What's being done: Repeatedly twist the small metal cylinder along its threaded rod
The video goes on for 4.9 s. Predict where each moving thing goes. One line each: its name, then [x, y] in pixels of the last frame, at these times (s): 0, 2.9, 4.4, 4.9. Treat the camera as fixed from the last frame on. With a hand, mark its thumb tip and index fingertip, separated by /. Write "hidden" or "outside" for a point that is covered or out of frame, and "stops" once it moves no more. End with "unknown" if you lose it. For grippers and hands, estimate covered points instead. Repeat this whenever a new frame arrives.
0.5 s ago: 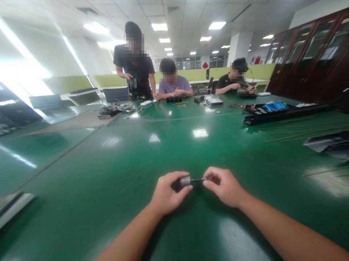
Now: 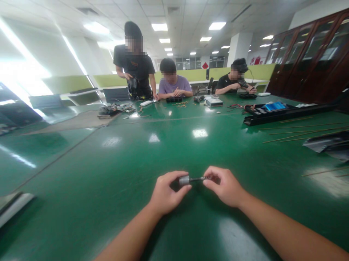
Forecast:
small silver metal tool: [207, 178] [189, 203] hidden hidden
left hand: [190, 186]/[188, 176] [162, 218]/[159, 190] unknown
right hand: [205, 181]/[205, 182] [190, 210]/[184, 204] [193, 221]/[183, 204] [192, 224]/[183, 204]

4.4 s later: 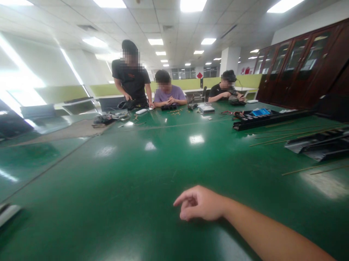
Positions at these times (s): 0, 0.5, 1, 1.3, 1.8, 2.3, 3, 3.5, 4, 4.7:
metal cylinder on black threaded rod: hidden hidden [127, 178] [181, 187] [178, 191] stops
right hand: [181, 222]/[173, 208] [179, 226]/[172, 208] [181, 215]/[176, 203] [190, 197]/[189, 183] [191, 200]/[187, 188] [191, 198]/[187, 189] [190, 198]/[186, 191] [188, 196]/[186, 193] [187, 193]/[186, 195] [188, 193]/[188, 195]

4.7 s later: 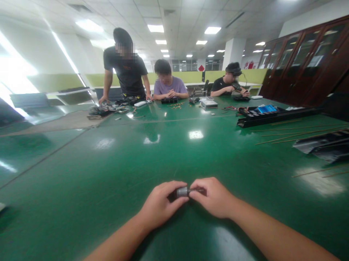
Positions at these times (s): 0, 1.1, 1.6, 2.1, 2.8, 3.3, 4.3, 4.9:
metal cylinder on black threaded rod: [182, 191] [181, 190] [180, 189] [179, 187] [179, 187] [178, 187] stops
small silver metal tool: [199, 189] [198, 187] [197, 187] [196, 185] [196, 184] [195, 184] [195, 182] [196, 181]
left hand: [186, 198]/[186, 188] [184, 196]/[185, 184] [183, 196]/[184, 184] [182, 193]/[183, 182] [182, 193]/[182, 182] [181, 192]/[182, 181] stops
right hand: [191, 194]/[190, 196] [193, 190]/[192, 195] [193, 190]/[192, 193] [192, 189]/[191, 191] [192, 188]/[191, 189] [192, 188]/[191, 189] [194, 185]/[192, 187] [194, 184]/[193, 185]

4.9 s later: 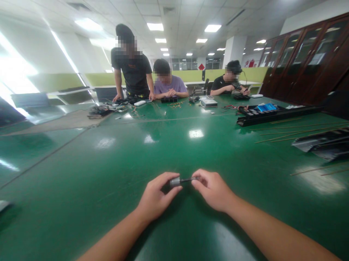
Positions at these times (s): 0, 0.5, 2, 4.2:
small silver metal tool: [195, 178] [196, 177] [197, 175] [181, 207]
left hand: [179, 187]/[179, 177] [178, 186]/[179, 176] [178, 185]/[178, 175] [131, 212]/[130, 196]
right hand: [193, 182]/[192, 183] [195, 180]/[193, 182] [196, 179]/[194, 180] [182, 212]/[175, 205]

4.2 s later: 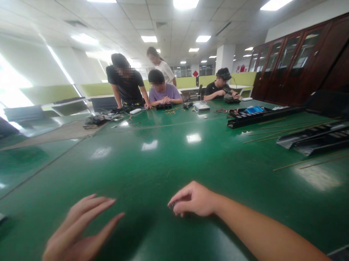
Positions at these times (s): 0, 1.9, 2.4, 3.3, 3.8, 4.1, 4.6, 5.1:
small silver metal tool: [172, 207] hidden hidden [189, 187] [188, 189] stops
right hand: [172, 211]/[167, 206] [171, 215]/[169, 210] [171, 214]/[168, 210] [189, 192]/[182, 181] [185, 197]/[180, 187] [183, 197]/[179, 189] [183, 197]/[178, 192] [183, 195]/[180, 195]

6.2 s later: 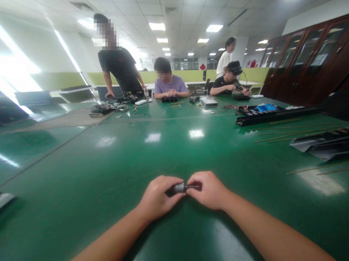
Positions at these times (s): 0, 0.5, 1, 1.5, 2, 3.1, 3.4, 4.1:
metal cylinder on black threaded rod: [179, 188] [179, 188] [179, 188] [178, 187] [178, 186] [175, 182] stops
small silver metal tool: [196, 186] [196, 187] [195, 186] [195, 185] [195, 184] [193, 182] stops
left hand: [183, 193]/[183, 184] [182, 192]/[183, 183] [182, 192]/[182, 183] [181, 192]/[182, 183] [181, 191]/[182, 181] [177, 188]/[178, 179] [176, 187]/[178, 177] [174, 187]/[175, 177]
right hand: [189, 191]/[187, 190] [189, 191]/[188, 190] [189, 191]/[188, 190] [189, 190]/[188, 189] [188, 189]/[188, 188] [190, 186]/[190, 185] stops

